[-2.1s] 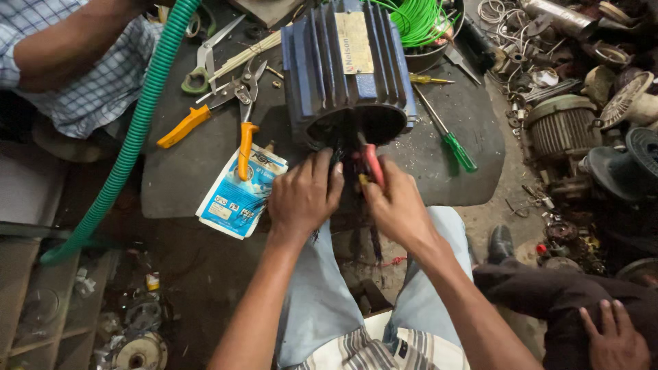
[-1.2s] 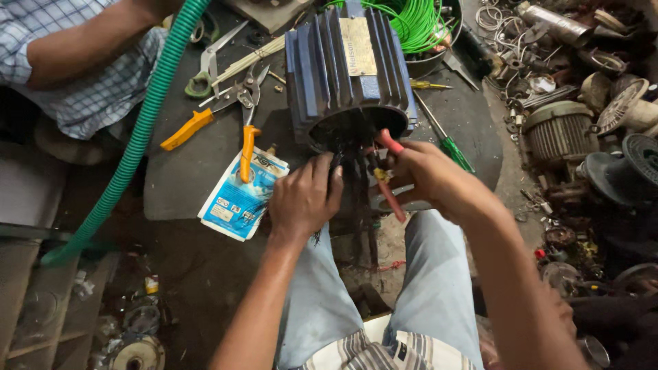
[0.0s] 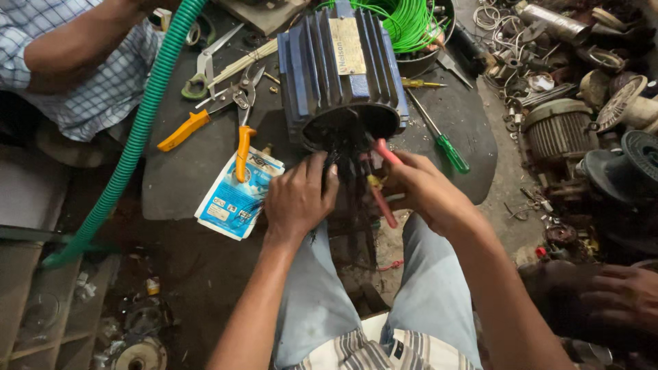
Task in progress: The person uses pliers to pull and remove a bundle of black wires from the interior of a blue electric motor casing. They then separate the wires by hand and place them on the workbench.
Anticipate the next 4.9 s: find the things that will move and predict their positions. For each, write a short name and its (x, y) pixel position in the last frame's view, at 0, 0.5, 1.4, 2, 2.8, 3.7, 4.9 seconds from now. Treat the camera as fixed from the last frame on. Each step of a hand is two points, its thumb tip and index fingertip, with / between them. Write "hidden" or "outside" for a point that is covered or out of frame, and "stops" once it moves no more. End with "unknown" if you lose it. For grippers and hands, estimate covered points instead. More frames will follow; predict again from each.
red-handled pliers: (376, 162) (374, 150) (370, 150) (370, 151) (363, 142) (365, 145) (357, 151)
right hand: (389, 165)/(374, 158) (379, 160)/(376, 156) (387, 154)/(365, 153) (377, 133)/(369, 153) (377, 143)/(363, 144) (360, 160)/(370, 144) (360, 181)/(369, 156)

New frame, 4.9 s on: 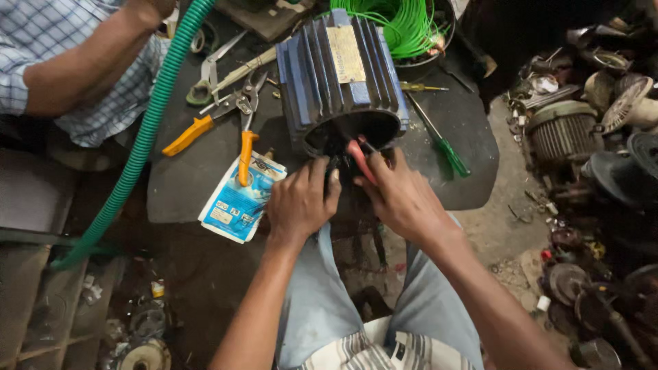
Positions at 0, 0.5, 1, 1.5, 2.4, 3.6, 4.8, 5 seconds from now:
red-handled pliers: (357, 154) (370, 155) (360, 151) (360, 163) (413, 184) (407, 155) stops
bundle of black wires: (343, 171) (339, 165) (334, 163) (338, 168) (346, 170) (329, 182) (347, 179) (347, 179)
left hand: (333, 171)/(325, 159) (334, 168)/(324, 158) (331, 170)/(323, 158) (332, 169)/(321, 158) (331, 170)/(321, 157) (334, 177)/(319, 172) (332, 170)/(319, 162) (330, 169)/(318, 162)
right hand: (359, 184)/(368, 160) (398, 139)/(364, 141) (389, 138)/(357, 142) (363, 193)/(376, 175) (415, 218)/(418, 217) (321, 133)/(345, 134) (384, 153)/(370, 167) (370, 177)/(361, 179)

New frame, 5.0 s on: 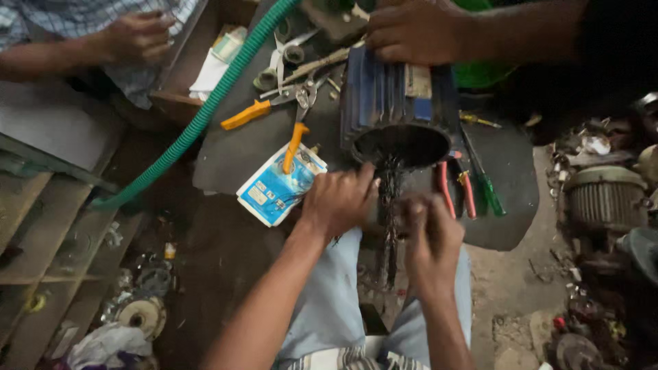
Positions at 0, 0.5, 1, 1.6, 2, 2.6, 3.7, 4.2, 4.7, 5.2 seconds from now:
bundle of black wires: (389, 195) (383, 205) (375, 205) (385, 201) (382, 197) (377, 189) (382, 189) (383, 191) (384, 178) (385, 185)
left hand: (375, 182)/(364, 172) (380, 195)/(360, 192) (363, 186)/(353, 195) (374, 186)/(355, 184) (375, 176)/(356, 187) (371, 179)/(361, 186) (374, 185)/(364, 186) (375, 184)/(359, 190) stops
right hand: (416, 198)/(406, 198) (342, 256)/(329, 231) (330, 271)/(328, 233) (423, 237)/(426, 219) (399, 207)/(401, 193) (394, 171)/(387, 153) (403, 172)/(389, 157) (408, 173)/(390, 152) (406, 203)/(396, 170) (400, 207)/(401, 199)

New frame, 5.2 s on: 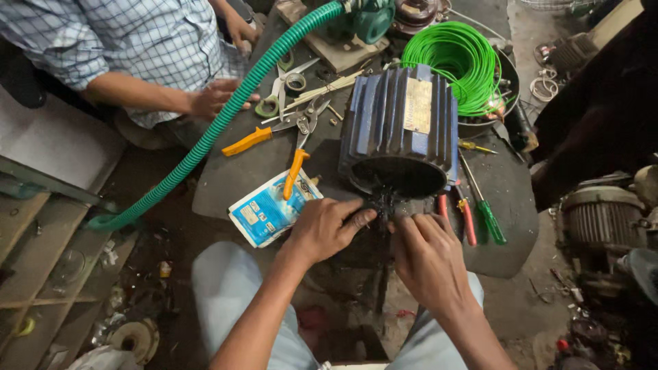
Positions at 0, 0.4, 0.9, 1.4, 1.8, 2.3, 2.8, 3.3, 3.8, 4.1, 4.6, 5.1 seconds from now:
bundle of black wires: (381, 211) (379, 215) (375, 229) (367, 226) (353, 240) (334, 245) (309, 254) (293, 252) (274, 289) (239, 310) (183, 344) (232, 266)
loose black wire strands: hidden hidden hidden hidden hidden hidden hidden (295, 212) (287, 212) (287, 206) (297, 233) hidden
left hand: (374, 212)/(356, 215) (367, 211)/(362, 216) (360, 217)/(354, 230) (357, 200)/(349, 211) (341, 225)/(328, 228) (315, 251)/(310, 238) (290, 254)/(297, 246) (293, 259)/(297, 276) (265, 304)/(267, 303) (224, 347)/(214, 350) (168, 360)/(178, 360) (228, 275)/(240, 296)
right hand: (397, 234)/(398, 226) (377, 255)/(379, 228) (364, 305)/(361, 250) (319, 309)/(311, 278) (370, 273)/(374, 254) (373, 237)/(356, 209) (361, 238)/(340, 206) (327, 218)/(321, 206) (311, 215)/(312, 205) (307, 209)/(310, 198) (314, 235)/(310, 214) (292, 271)/(256, 244)

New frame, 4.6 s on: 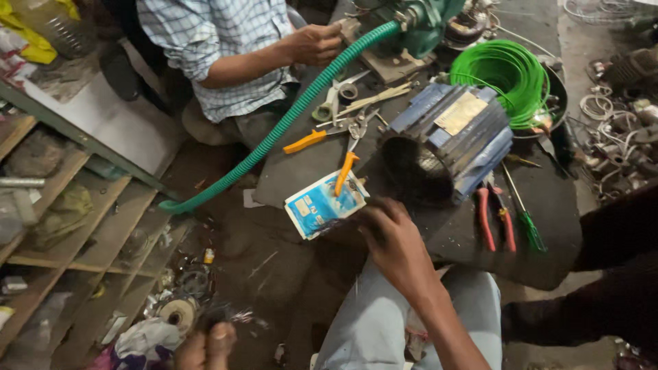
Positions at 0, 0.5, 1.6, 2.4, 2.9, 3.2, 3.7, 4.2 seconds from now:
bundle of black wires: (226, 316) (288, 245) (525, 318) (537, 291) (486, 278) (501, 275) (520, 281) (497, 277)
loose black wire strands: (344, 226) hidden hidden hidden hidden hidden hidden (450, 227)
left hand: (214, 327)/(220, 330) (282, 254)/(289, 275) (497, 348)/(522, 328) (550, 310)/(520, 306) (497, 298)/(482, 270) (479, 300)/(510, 255) (500, 297)/(523, 255) (493, 305)/(506, 265)
right hand: (360, 229)/(360, 209) (341, 256)/(314, 228) (545, 296)/(548, 267) (533, 313)/(544, 275) (489, 292)/(503, 251) (488, 287)/(487, 258) (516, 291)/(521, 260) (514, 284)/(518, 254)

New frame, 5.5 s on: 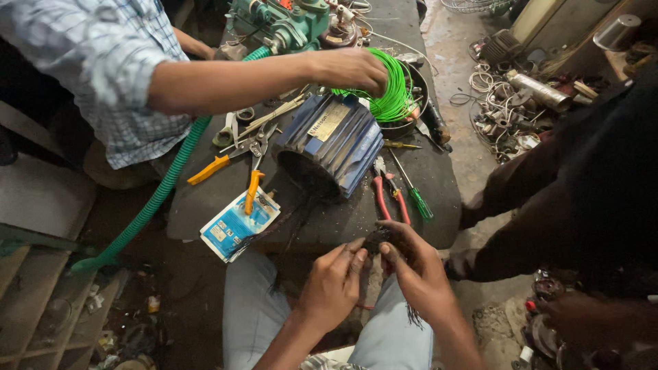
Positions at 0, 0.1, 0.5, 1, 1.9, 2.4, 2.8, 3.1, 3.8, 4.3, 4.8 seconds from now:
bundle of black wires: (375, 243) (375, 247) (389, 260) (390, 244) (377, 239) (378, 237) (384, 237) (388, 237) (385, 240) (390, 235) (398, 233)
left hand: (363, 251)/(365, 239) (361, 256)/(367, 256) (368, 263)/(381, 273) (368, 265)/(362, 240) (362, 269)/(360, 235) (363, 246)/(362, 235) (368, 252)/(349, 221) (367, 261)/(368, 235) (361, 266)/(365, 237) (366, 247)/(366, 244) (366, 261)/(352, 244)
right hand: (383, 248)/(380, 226) (387, 254)/(383, 230) (400, 266)/(395, 246) (394, 252)/(394, 231) (384, 241)/(383, 223) (386, 239)/(384, 220) (394, 242)/(392, 222) (399, 241)/(397, 223) (396, 241)/(395, 224) (401, 239)/(399, 222) (410, 235)/(406, 212)

